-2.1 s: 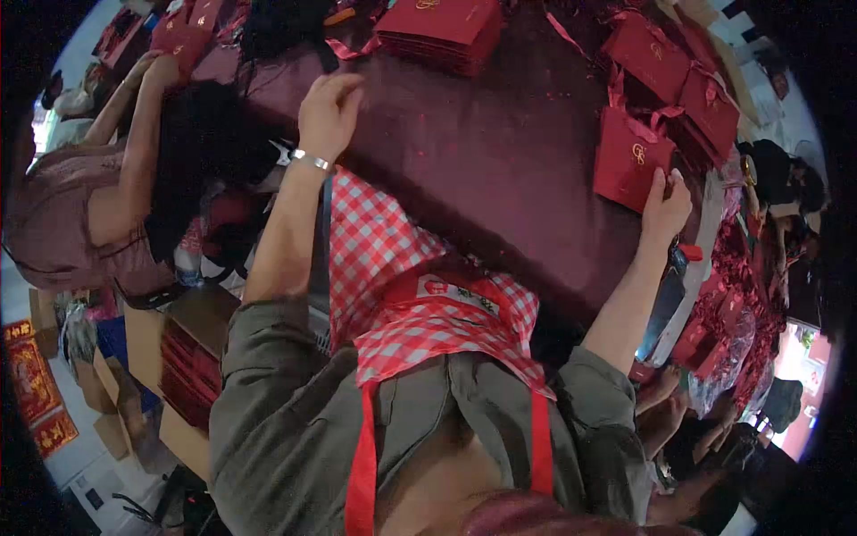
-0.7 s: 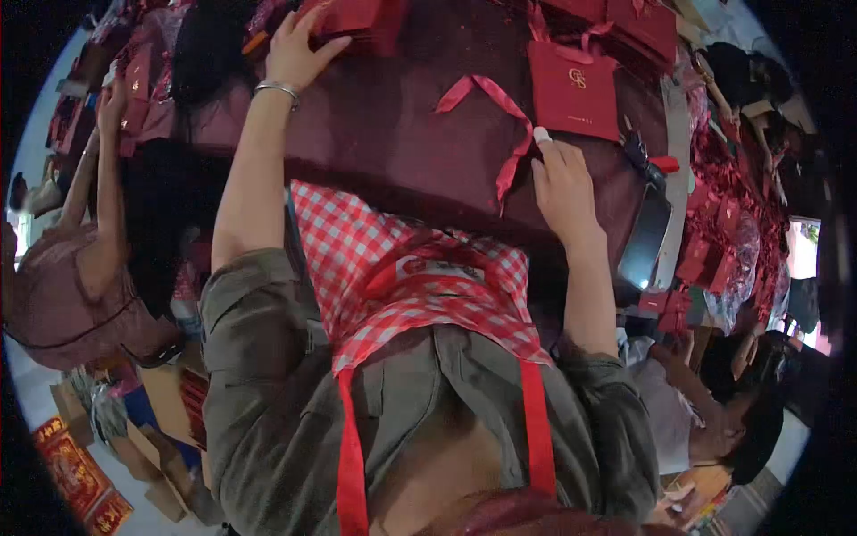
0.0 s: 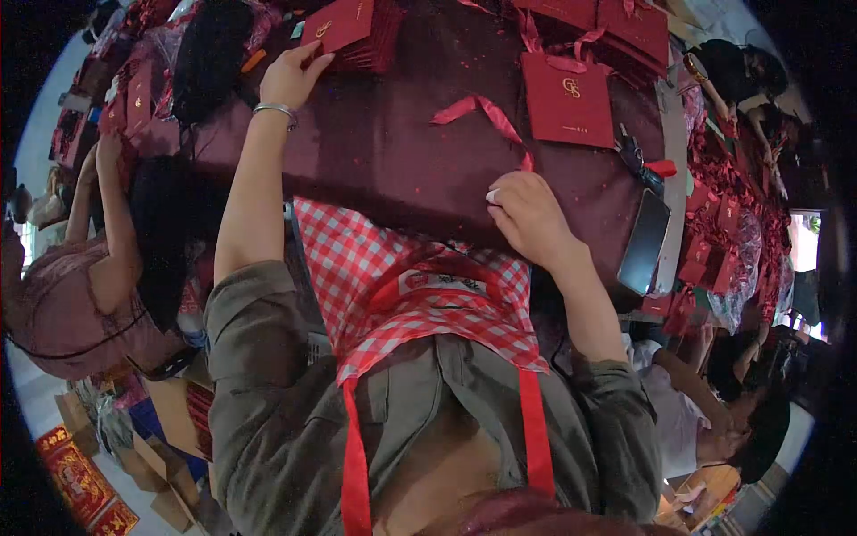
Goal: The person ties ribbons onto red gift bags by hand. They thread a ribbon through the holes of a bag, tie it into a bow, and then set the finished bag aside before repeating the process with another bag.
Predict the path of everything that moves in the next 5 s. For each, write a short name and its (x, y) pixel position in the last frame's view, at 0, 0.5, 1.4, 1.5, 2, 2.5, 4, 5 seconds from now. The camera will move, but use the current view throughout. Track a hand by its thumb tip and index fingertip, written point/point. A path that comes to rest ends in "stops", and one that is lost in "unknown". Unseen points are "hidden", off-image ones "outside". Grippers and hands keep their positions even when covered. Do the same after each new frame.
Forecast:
red gift bag with gold logo: (337, 23) (285, 20) (436, 137) (460, 159) (470, 175) (468, 177) (447, 177) (453, 182)
red satin ribbon: (501, 121) (496, 117) (504, 163) (518, 139) (517, 101) (507, 104) (508, 149) (505, 148)
left hand: (332, 57)/(318, 41) (271, 46)/(270, 37) (390, 180)/(400, 184) (421, 201)/(428, 205) (389, 155)/(397, 152) (424, 158)/(416, 142) (414, 157)/(414, 143) (405, 142)/(416, 136)
right hand: (497, 212)/(495, 200) (495, 196)/(495, 184) (543, 162)/(546, 156) (524, 147)/(529, 142) (519, 111)/(530, 106) (505, 109)/(517, 108) (432, 145)/(440, 142) (426, 145)/(429, 139)

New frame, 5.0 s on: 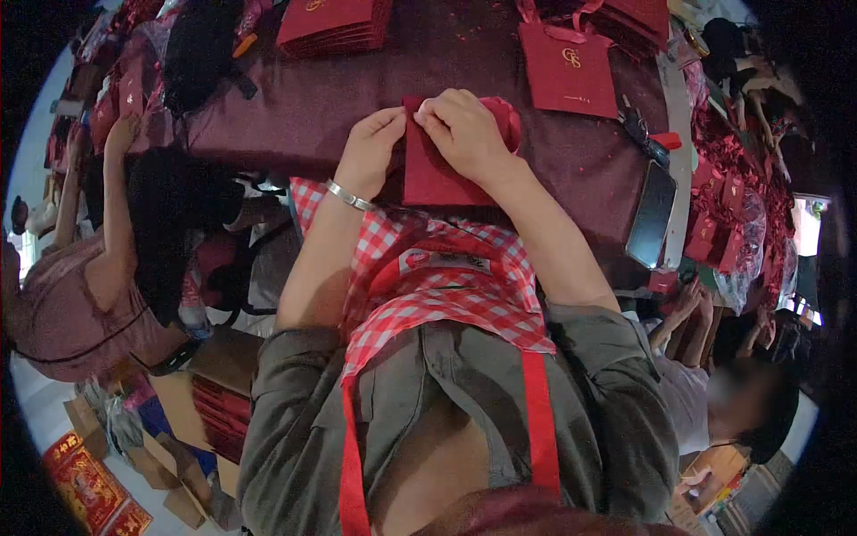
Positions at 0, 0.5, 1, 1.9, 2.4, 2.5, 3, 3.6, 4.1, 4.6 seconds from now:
red gift bag with gold logo: (453, 154) (443, 146) (445, 146) (464, 140) (471, 153) (475, 151) (456, 166) (450, 151) (424, 137) (444, 121)
red satin ribbon: (506, 118) (441, 114) (438, 109) (439, 104) (459, 114) (464, 110) (453, 121) (451, 108) (436, 98) (473, 126)
left hand: (402, 115)/(413, 109) (397, 98)/(396, 97) (355, 94)/(353, 94) (460, 145)/(451, 113) (444, 129)/(445, 117) (449, 131)/(450, 121) (437, 133)/(433, 112) (424, 121)/(421, 107) (393, 109)/(393, 96) (409, 91)/(410, 84)
right hand: (423, 116)/(427, 110) (461, 126)/(461, 100) (488, 127)/(487, 116) (473, 132)/(479, 129) (473, 134)/(481, 123) (485, 120)/(504, 123) (471, 139)/(483, 138) (486, 120)/(497, 119) (501, 123)/(510, 120) (567, 223)/(548, 203)

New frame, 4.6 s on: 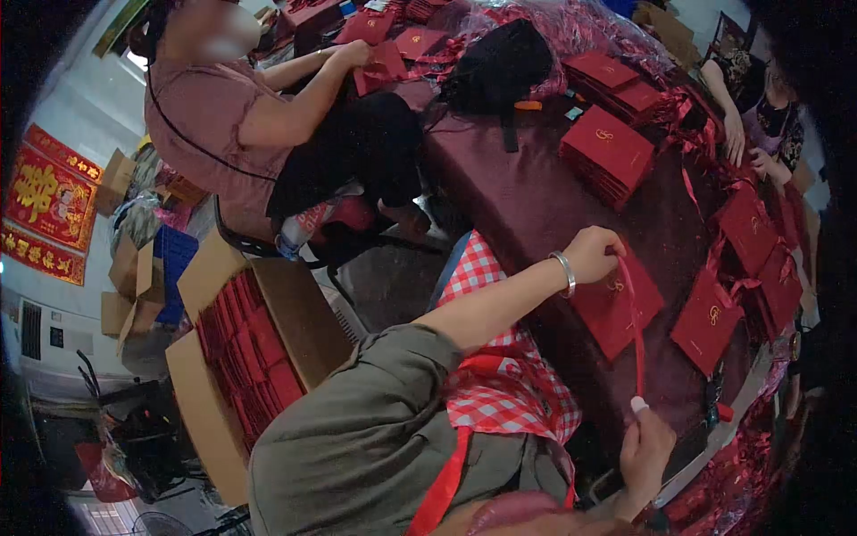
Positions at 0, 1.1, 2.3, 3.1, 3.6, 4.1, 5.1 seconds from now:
red satin ribbon: (635, 322) (635, 317) (630, 293) (636, 297) (635, 297) (640, 305) (643, 303)
left hand: (615, 260)/(618, 255) (618, 270)/(623, 241) (564, 303)/(569, 297) (567, 300)/(575, 295) (569, 307)/(577, 298) stops
right hand: (636, 425)/(637, 405) (595, 350)/(597, 335) (612, 311)/(616, 301) (595, 311)/(599, 306) (594, 304)/(598, 301) (585, 315)/(588, 309) (590, 316)/(593, 307)

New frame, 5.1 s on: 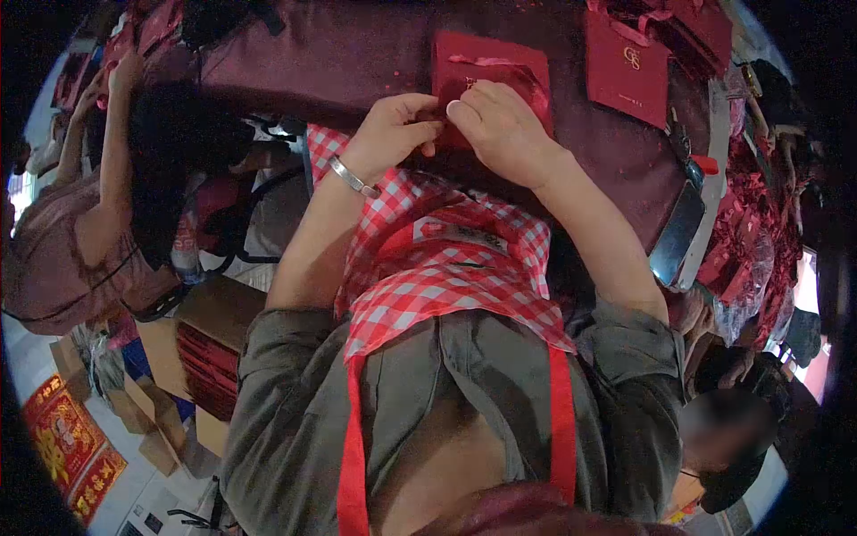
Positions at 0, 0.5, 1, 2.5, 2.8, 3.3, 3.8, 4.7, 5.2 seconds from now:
red satin ribbon: (525, 76) (530, 67) (505, 53) (467, 66) (511, 75) (484, 78) (480, 78) (483, 81) (435, 81)
left hand: (442, 127)/(447, 110) (448, 121)/(457, 101) (443, 108)/(442, 92) (430, 44)/(424, 38) (427, 56)/(422, 48) (378, 65)/(375, 61) (368, 87)/(377, 72) (393, 97)/(390, 87) (355, 78)/(350, 72)
right hand: (466, 126)/(462, 114) (471, 107)/(472, 100) (471, 108)/(476, 81) (478, 121)/(478, 81) (486, 114)/(525, 52) (487, 115)/(521, 56) (485, 114)/(514, 61) (488, 113)/(512, 63) (488, 142)/(506, 74)

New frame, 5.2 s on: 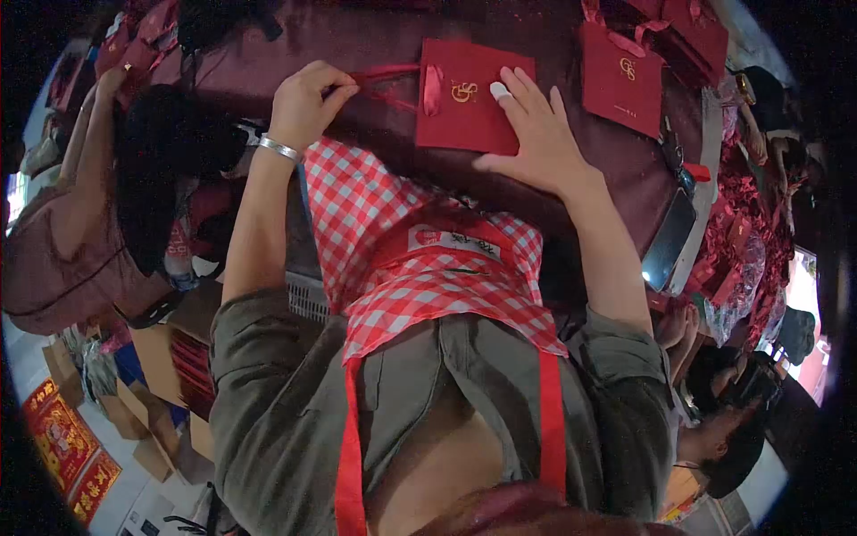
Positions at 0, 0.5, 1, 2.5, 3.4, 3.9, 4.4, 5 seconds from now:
red gift bag with gold logo: (475, 96) (466, 113) (493, 109) (483, 111) (487, 109) (488, 111) (497, 122) (497, 122)
red satin ribbon: (431, 90) (423, 101) (395, 83) (387, 88) stops
red satin ribbon: hidden hidden hidden hidden outside (374, 17) (430, 50) (483, 69)
left hand: (352, 87)/(348, 80) (343, 94)/(337, 90) (347, 82)/(353, 61) (168, 4)/(162, 7) outside outside (494, 62)/(510, 45) (562, 89)/(576, 74)
right hand: (484, 152)/(503, 85) (484, 181)/(495, 115) (563, 96)/(608, 59) (490, 145)/(493, 106) (487, 138)/(498, 107) (491, 141)/(503, 108) (515, 116)/(542, 93) (571, 108)/(584, 101)

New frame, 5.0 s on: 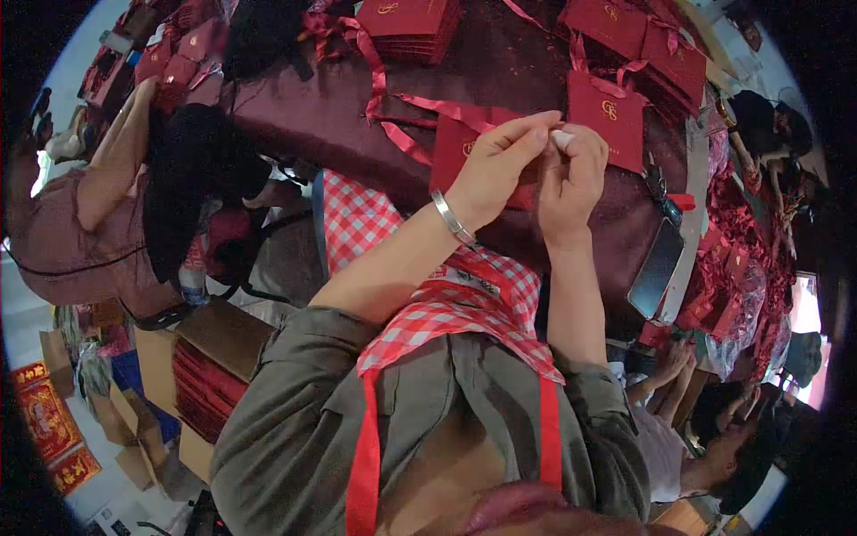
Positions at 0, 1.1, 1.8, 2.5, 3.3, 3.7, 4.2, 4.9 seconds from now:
red satin ribbon: (475, 115) (527, 143) (545, 146) (543, 134) (466, 132) (462, 138) (451, 151) (453, 170)
left hand: (538, 128)/(552, 116) (453, 128)/(457, 119) (453, 131)/(459, 119) (455, 137)/(454, 116) (440, 128)/(450, 123) (393, 113)/(390, 111) (425, 160)/(419, 146) (453, 121)/(449, 114)
right hand: (549, 145)/(558, 137) (494, 144)/(499, 137) (475, 120)/(481, 120) (462, 122)/(468, 124) (475, 176)/(477, 154) (471, 175)/(486, 145) (472, 173)/(482, 140) (477, 180)/(475, 168)

